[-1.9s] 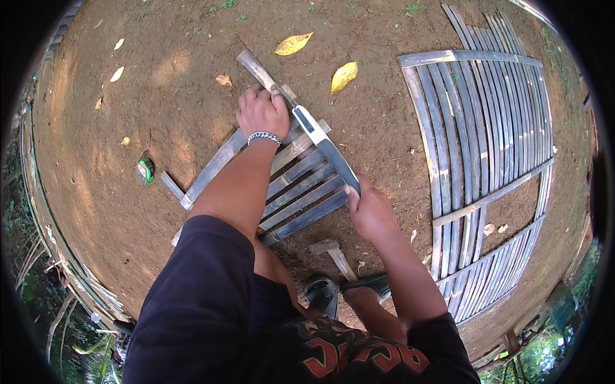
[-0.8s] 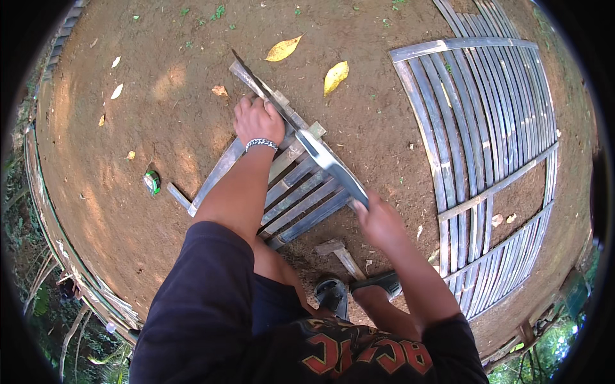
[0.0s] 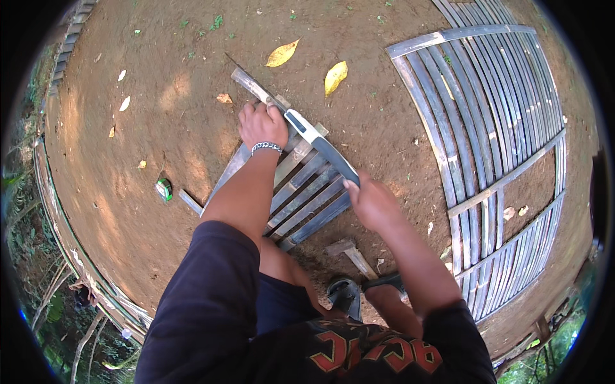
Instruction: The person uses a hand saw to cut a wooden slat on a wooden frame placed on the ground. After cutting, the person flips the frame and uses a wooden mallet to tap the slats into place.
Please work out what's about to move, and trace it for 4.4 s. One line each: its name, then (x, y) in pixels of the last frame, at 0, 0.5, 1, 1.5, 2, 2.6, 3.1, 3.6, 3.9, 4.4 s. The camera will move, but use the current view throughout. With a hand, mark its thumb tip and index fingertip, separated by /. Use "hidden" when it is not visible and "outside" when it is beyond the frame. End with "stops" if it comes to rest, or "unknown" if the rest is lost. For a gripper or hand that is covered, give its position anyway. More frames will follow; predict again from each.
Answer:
hand saw with grey and white handle: (302, 127) (355, 188) (325, 157) (308, 138) (360, 198) (304, 131) (339, 179) (319, 151) (347, 180) (330, 165)
left hand: (271, 104)/(263, 102) (265, 111)/(258, 110) (265, 108)/(259, 109) (269, 106)/(262, 105) (262, 110)/(255, 110) (272, 107)/(264, 106) (260, 110)/(255, 110) (266, 111)/(260, 110) (266, 117)/(260, 116) (266, 108)/(261, 108)
right hand: (347, 190)/(360, 180) (381, 228)/(391, 221) (363, 207)/(377, 201) (355, 197)/(369, 191) (391, 249)/(402, 238) (354, 199)/(369, 192) (381, 235)/(396, 223) (356, 204)/(372, 200) (383, 237)/(395, 234) (367, 222)/(380, 218)

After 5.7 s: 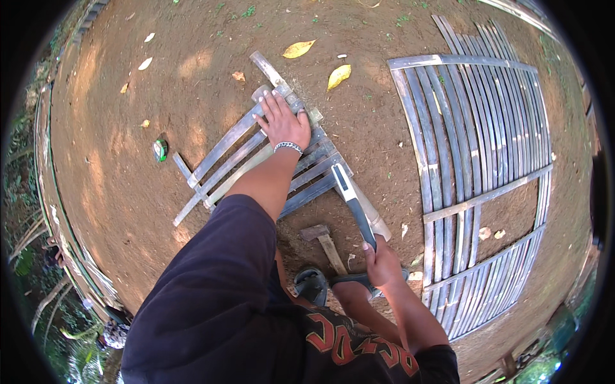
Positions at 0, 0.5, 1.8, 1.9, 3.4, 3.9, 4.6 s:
hand saw with grey and white handle: (343, 181) (352, 169) (347, 153) (340, 147) (341, 156) (359, 185) (360, 184)
right hand: (365, 246)/(372, 237) (378, 234)/(383, 225) (377, 212)/(384, 207) (374, 207)/(382, 203) (371, 216)/(380, 210) (378, 234)/(388, 233) (380, 231)/(387, 232)

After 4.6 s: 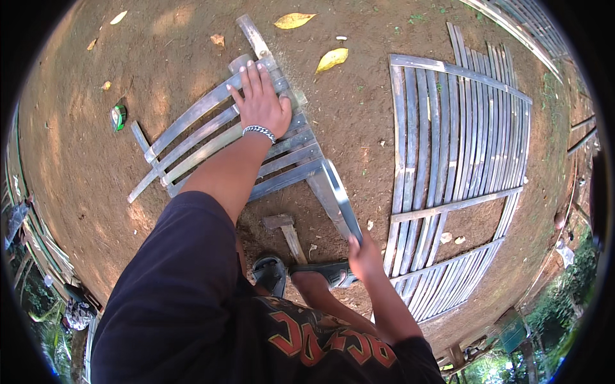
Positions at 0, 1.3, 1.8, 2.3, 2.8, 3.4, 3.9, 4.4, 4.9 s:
hand saw with grey and white handle: (333, 178) (326, 156) (319, 145) (342, 193) (376, 221) (458, 236) (435, 142) (402, 143) (441, 139)
small slatted bamboo frame: (231, 140) (233, 140) (231, 140) (234, 140) (234, 139) (230, 145) (234, 143) (208, 168) (239, 195)
left hand: (282, 95)/(260, 66) (282, 97)/(262, 67) (282, 97)/(261, 66) (280, 93)/(260, 64) (278, 93)/(258, 64) (291, 90)/(269, 60) (242, 191)/(239, 188) (218, 191)/(219, 185) (195, 214)/(199, 197)
right hand: (349, 230)/(355, 230) (345, 221)/(352, 221) (343, 219)/(351, 216) (356, 247)/(363, 247) (376, 268)/(379, 264) (449, 286)/(452, 284) (431, 215)/(430, 220) (396, 220)/(397, 226) (423, 209)/(416, 209)

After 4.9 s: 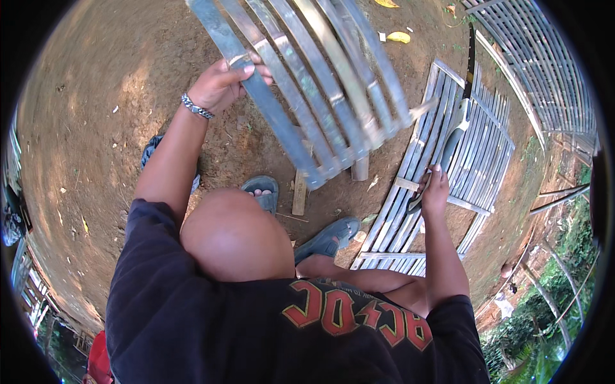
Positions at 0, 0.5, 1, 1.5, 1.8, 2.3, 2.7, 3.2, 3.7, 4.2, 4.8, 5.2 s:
hand saw with grey and white handle: (462, 114) (434, 115) (417, 114) (399, 111) (395, 107) (398, 107) (407, 102) (434, 134) (460, 152) (433, 165) (374, 75) (367, 85)
small slatted bamboo frame: (309, 72) (310, 91) (307, 89) (312, 89) (312, 89) (311, 90) (315, 91) (315, 87) (314, 87) (315, 84) (316, 80) (317, 73)
left hand: (250, 68)/(259, 60) (261, 87)/(264, 82) (262, 88)/(249, 77) (264, 85)/(249, 68) (263, 76)/(248, 58) (327, 52)/(311, 17) (327, 54)/(311, 21) (335, 42)/(303, 20) (334, 40)/(304, 17) unknown
right hand: (437, 166)/(427, 169) (408, 166)/(402, 175) (394, 169)/(389, 177) (379, 170)/(376, 176) (376, 168)/(374, 175) (374, 166)/(370, 170) (384, 162)/(379, 165) (422, 190)/(417, 192) (441, 205)/(433, 209) (410, 222)/(404, 223) (376, 142)/(382, 134) (382, 146)/(385, 137)

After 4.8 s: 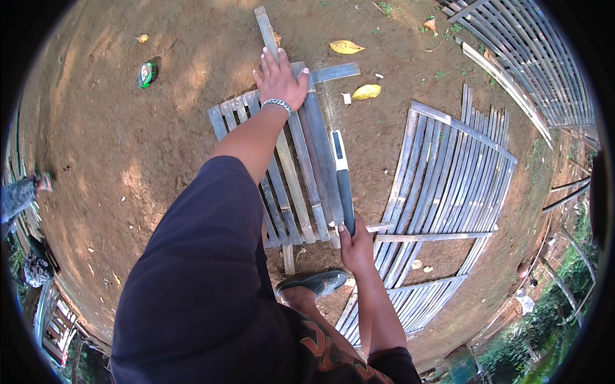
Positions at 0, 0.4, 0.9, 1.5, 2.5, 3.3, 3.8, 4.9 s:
hand saw with grey and white handle: (338, 150) (332, 161) (322, 124) (325, 163) (312, 136) (319, 178) (313, 139) (314, 130)
small slatted bamboo frame: (283, 163) (282, 158) (282, 160) (275, 158) (273, 154) (273, 157) stops
right hand: (341, 226)/(350, 211) (346, 230)/(352, 214) (339, 198)/(344, 187) (339, 218)/(345, 207) (329, 209)/(338, 206) (330, 223)/(340, 220) (326, 200)/(334, 200) (328, 208)/(338, 207)

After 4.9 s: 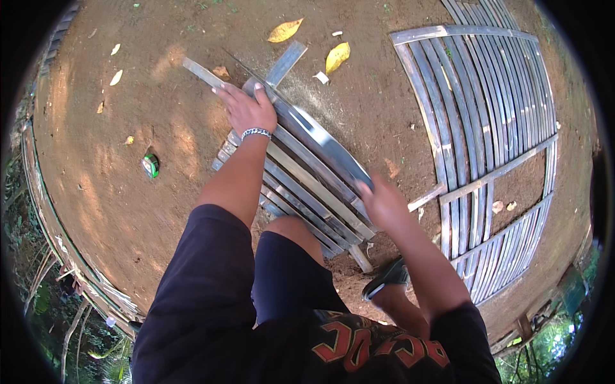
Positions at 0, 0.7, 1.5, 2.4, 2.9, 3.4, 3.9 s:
hand saw with grey and white handle: (310, 127) (319, 137) (293, 104) (343, 168) (316, 131) (307, 120) (332, 159)
right hand: (366, 198)/(379, 189) (366, 195)/(378, 189) (351, 178)/(365, 175) (374, 207)/(385, 204) (362, 188)/(375, 184) (359, 189)/(373, 186) (367, 205)/(379, 199)

